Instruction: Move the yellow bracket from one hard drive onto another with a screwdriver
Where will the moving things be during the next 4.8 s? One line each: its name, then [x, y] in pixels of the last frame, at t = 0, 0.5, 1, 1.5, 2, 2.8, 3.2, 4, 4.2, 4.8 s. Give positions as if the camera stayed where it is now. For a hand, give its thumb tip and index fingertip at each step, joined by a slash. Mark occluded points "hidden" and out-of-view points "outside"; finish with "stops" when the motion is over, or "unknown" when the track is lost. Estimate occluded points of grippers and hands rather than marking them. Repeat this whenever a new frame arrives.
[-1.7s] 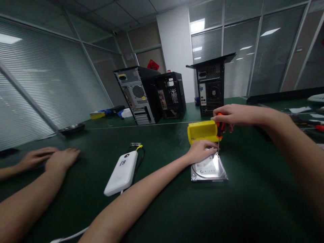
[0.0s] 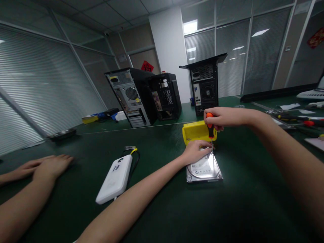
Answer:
right hand: [204, 123]/[207, 125] [204, 125]/[210, 126] [203, 124]/[212, 128] [204, 124]/[213, 128] [205, 124]/[214, 128] [205, 124]/[213, 127] [205, 124]/[213, 128] [205, 125]/[209, 128] stops

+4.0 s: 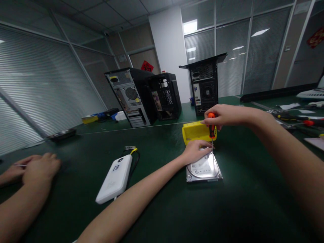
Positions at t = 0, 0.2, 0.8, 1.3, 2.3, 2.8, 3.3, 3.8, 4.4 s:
right hand: [205, 125]/[209, 127] [204, 126]/[206, 127] [202, 127]/[207, 127] [205, 121]/[208, 126] [204, 124]/[208, 129] [203, 122]/[209, 128] [203, 120]/[208, 125] [199, 119]/[208, 125] [206, 116]/[211, 125]

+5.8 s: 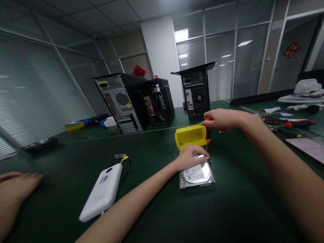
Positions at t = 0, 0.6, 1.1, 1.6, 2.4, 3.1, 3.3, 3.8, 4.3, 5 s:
orange and black screwdriver: [209, 135] [208, 134] [207, 133] [208, 132] [208, 134] [206, 137] [203, 139] stops
left hand: [208, 159]/[209, 158] [203, 156]/[209, 159] [203, 154]/[208, 159] [203, 154]/[208, 158] [204, 155]/[209, 158] stops
right hand: [201, 125]/[208, 127] [201, 125]/[208, 127] [201, 124]/[207, 125] [201, 123]/[206, 124] [199, 124]/[207, 126] [200, 125]/[202, 129] [196, 130]/[198, 133] [194, 129]/[201, 132] [191, 125]/[197, 131] [193, 125]/[197, 130]

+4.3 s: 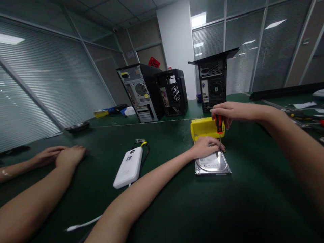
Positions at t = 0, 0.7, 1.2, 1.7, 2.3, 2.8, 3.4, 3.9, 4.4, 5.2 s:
left hand: [218, 147]/[224, 150] [218, 147]/[224, 150] [218, 147]/[224, 150] [217, 146]/[223, 149] [211, 146]/[218, 141] [213, 148]/[217, 142] [193, 134]/[203, 137] [201, 139]/[207, 145] [215, 157]/[219, 147] [215, 157]/[221, 147]
right hand: [209, 113]/[213, 120] [210, 113]/[214, 120] [209, 115]/[212, 120] [207, 114]/[211, 119] [210, 114]/[213, 119] [218, 116]/[219, 120] [214, 117]/[220, 122] [219, 126]/[220, 123] [215, 123]/[224, 124] [218, 119]/[221, 120]

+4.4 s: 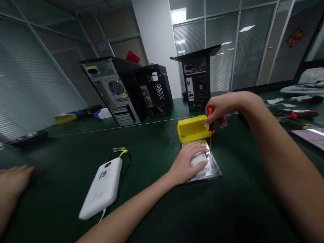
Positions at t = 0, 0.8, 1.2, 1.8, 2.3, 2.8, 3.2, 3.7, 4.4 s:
left hand: [207, 163]/[210, 151] [206, 163]/[212, 151] [206, 162]/[213, 152] [207, 162]/[212, 151] [207, 163]/[212, 151] [215, 188]/[214, 150] [217, 184]/[216, 151] stops
right hand: [205, 126]/[213, 126] [207, 122]/[210, 122] [199, 122]/[205, 122] [209, 128]/[202, 122] [207, 127]/[203, 123] [207, 126]/[205, 122] [207, 128]/[201, 117] [204, 124]/[203, 115] [216, 110]/[212, 110]

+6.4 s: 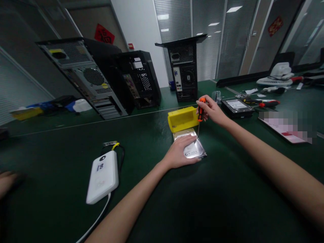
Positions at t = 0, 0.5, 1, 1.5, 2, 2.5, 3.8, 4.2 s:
orange and black screwdriver: [200, 117] [199, 118] [200, 119] [198, 117] [196, 114] [191, 114] stops
left hand: [200, 162]/[199, 138] [200, 161]/[199, 138] [201, 162]/[200, 139] [201, 161]/[200, 138] [197, 154]/[196, 135] [196, 155]/[196, 136] [195, 156]/[190, 131] [195, 158]/[190, 132]
right hand: [198, 103]/[199, 104] [197, 106]/[193, 103] [198, 105]/[198, 105] [195, 109]/[194, 108] [194, 107]/[192, 106] [187, 109]/[186, 108] [187, 110]/[187, 107] [184, 106]/[187, 107]

